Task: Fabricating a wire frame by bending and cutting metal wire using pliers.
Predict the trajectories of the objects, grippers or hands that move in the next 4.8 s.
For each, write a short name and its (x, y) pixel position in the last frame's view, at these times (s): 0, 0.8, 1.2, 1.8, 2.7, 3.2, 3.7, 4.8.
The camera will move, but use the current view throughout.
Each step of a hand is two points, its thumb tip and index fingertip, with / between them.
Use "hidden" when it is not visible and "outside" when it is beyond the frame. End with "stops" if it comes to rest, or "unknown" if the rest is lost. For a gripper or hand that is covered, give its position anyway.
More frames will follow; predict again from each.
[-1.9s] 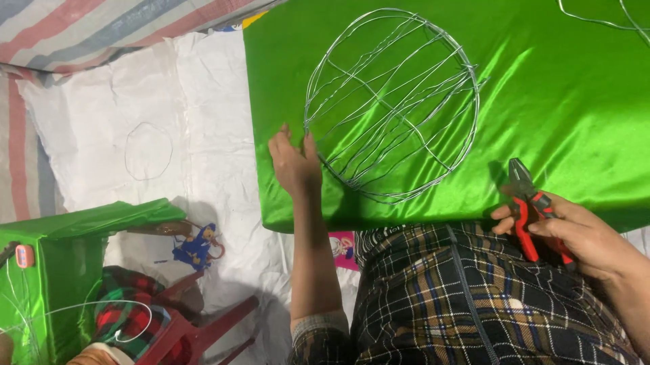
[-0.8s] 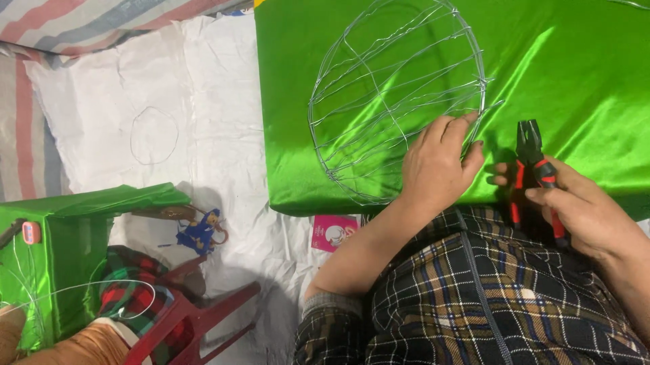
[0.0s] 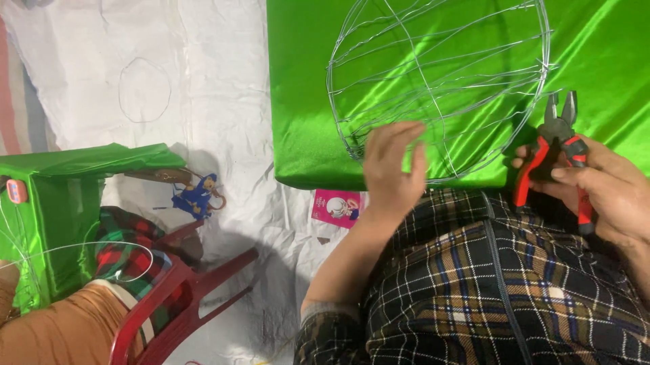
red and black pliers: (557, 151) (555, 151) (649, 93) (618, 92) stops
left hand: (420, 142)/(421, 128) (476, 179)/(457, 126) (473, 168)/(452, 134) (479, 175)/(454, 139) (480, 174)/(452, 132) (481, 178)/(448, 129) (483, 175)/(445, 138) (482, 175)/(443, 131)
right hand: (556, 178)/(538, 138) (550, 168)/(533, 140) (643, 119)/outside (551, 79)/(578, 50) (549, 89)/(555, 87) (567, 67)/(557, 76) (545, 94)/(544, 97) (551, 101)/(554, 110)

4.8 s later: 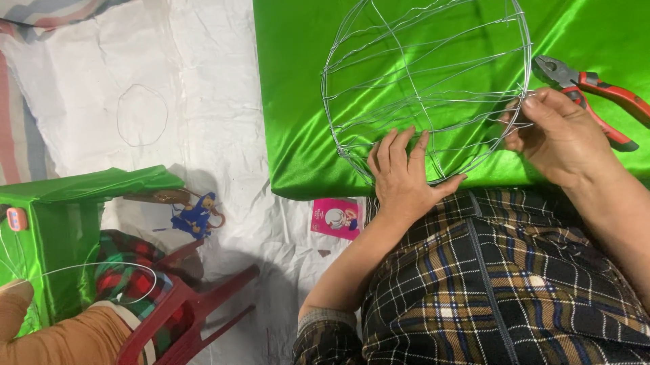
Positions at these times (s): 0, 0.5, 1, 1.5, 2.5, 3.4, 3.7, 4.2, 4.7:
round wire frame with crosswires: (426, 80) (415, 81) (420, 82) (410, 82) (401, 82) (416, 86) (411, 85) (409, 90) (407, 88)
left hand: (465, 175)/(424, 136) (463, 172)/(421, 151) (461, 171)/(417, 142) (459, 166)/(418, 157) (456, 166)/(414, 141) (458, 135)/(476, 112) (465, 140)/(479, 114) (480, 156)/(474, 102) (497, 142)/(486, 130)
right hand: (523, 101)/(527, 110) (506, 126)/(512, 105) (516, 132)/(517, 119) (520, 125)/(520, 114) (502, 140)/(493, 127) (515, 132)/(510, 122) (493, 141)/(492, 132) (506, 131)/(496, 134) (507, 128)/(504, 140)

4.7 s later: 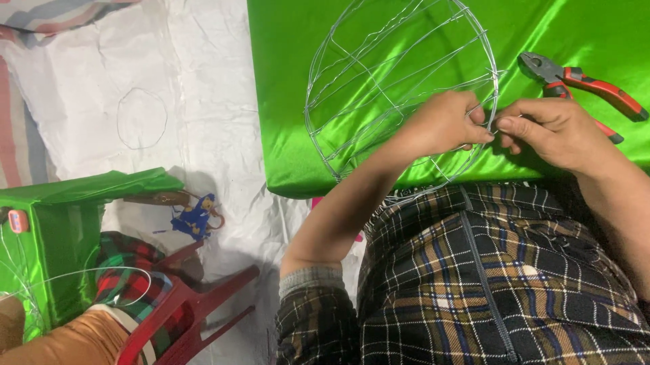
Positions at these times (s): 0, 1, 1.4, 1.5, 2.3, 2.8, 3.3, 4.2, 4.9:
round wire frame with crosswires: (401, 89) (406, 84) (409, 92) (411, 95) (401, 116) (402, 124) (400, 126) (397, 127) (393, 129)
left hand: (490, 140)/(480, 129) (519, 62)/(498, 63) (523, 50)/(500, 54) (519, 53)/(502, 54) (513, 75)/(494, 61) (513, 83)/(496, 69) (512, 87)/(498, 76) (504, 84)/(492, 80) (494, 78)/(482, 73)
right hand: (500, 126)/(497, 138) (458, 143)/(483, 108) (477, 137)/(495, 101) (481, 136)/(495, 103) (481, 140)/(485, 106) (524, 74)/(518, 27) (513, 76)/(507, 52) (528, 72)/(500, 59) (518, 38)/(485, 82)

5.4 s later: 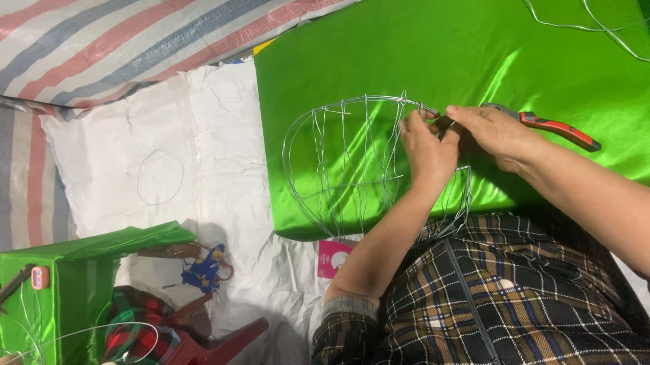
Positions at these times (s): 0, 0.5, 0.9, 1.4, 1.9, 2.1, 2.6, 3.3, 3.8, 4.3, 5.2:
red and black pliers: (529, 126) (529, 126) (529, 126) (529, 126) (529, 126) (529, 126) (524, 122) (513, 134) (492, 139) (502, 135) (485, 136)
left hand: (451, 131)/(434, 118) (463, 143)/(442, 108) (447, 135)/(443, 106) (439, 132)/(435, 112) (441, 137)/(440, 119) (442, 139)/(441, 120) (408, 133)/(405, 117) (420, 140)/(426, 131) (430, 145)/(437, 133) (449, 148)/(454, 137) (436, 138)/(443, 126)
right hand: (446, 108)/(439, 128) (442, 127)/(441, 132) (469, 101)/(444, 119) (471, 114)/(448, 138) (466, 116)/(458, 135) (462, 122)/(462, 130) (516, 142)/(529, 102) (517, 167)/(489, 133) (515, 163)/(488, 128) (533, 155)/(483, 114) (505, 157)/(484, 134)

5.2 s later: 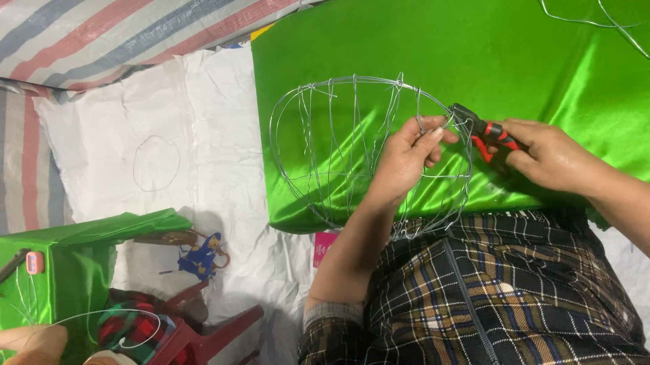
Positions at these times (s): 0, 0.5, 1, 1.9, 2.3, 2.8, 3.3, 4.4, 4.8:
round wire frame with crosswires: (370, 157) (365, 130) (359, 135) (353, 137) (351, 137) (352, 140) (349, 143) (359, 144) (345, 147)
red and black pliers: (489, 134) (502, 119) (482, 128) (469, 132) (469, 133) (469, 137) (475, 147) (474, 153) (492, 158)
left hand: (439, 135)/(446, 123) (427, 115)/(437, 101) (425, 133)/(433, 123) (423, 149)/(428, 141) (429, 152)/(433, 142) (429, 152)/(430, 146) (433, 157)/(434, 149) (430, 155)/(433, 155) (408, 138)/(414, 137)
right hand: (508, 156)/(487, 131) (530, 151)/(514, 126) (507, 154)/(486, 126) (495, 161)/(479, 139) (480, 159)/(466, 111) (483, 167)/(455, 110) (499, 178)/(462, 121) (494, 175)/(465, 140) (507, 188)/(481, 134)

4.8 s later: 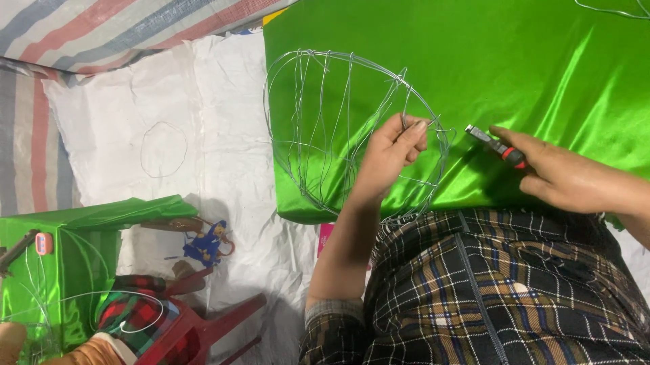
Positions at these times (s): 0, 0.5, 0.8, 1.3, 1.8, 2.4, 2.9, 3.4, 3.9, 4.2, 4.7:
round wire frame with crosswires: (355, 137) (359, 138) (360, 139) (377, 129) (379, 125) (392, 132) (416, 112) (399, 114) stops
red and black pliers: (508, 153) (475, 165) (479, 170) (487, 167) (489, 174) (514, 180) (560, 167) (545, 122) stops
left hand: (421, 130)/(427, 129) (423, 125)/(431, 130) (426, 122)/(432, 124) (468, 183)/(428, 109) (451, 183)/(424, 123) (377, 209)/(384, 202) (389, 188)/(395, 185) (376, 187)/(385, 183) (380, 189)/(386, 183) (395, 198)/(387, 182) (391, 199)/(386, 184)
right hand: (521, 185)/(497, 128) (489, 191)/(458, 147) (487, 197)/(457, 157) (489, 197)/(466, 162) (498, 198)/(477, 175) (530, 202)/(497, 169) (584, 190)/(544, 151) (529, 148)/(530, 98) (447, 191)/(430, 146) (438, 180)/(431, 145) (434, 175)/(433, 149)

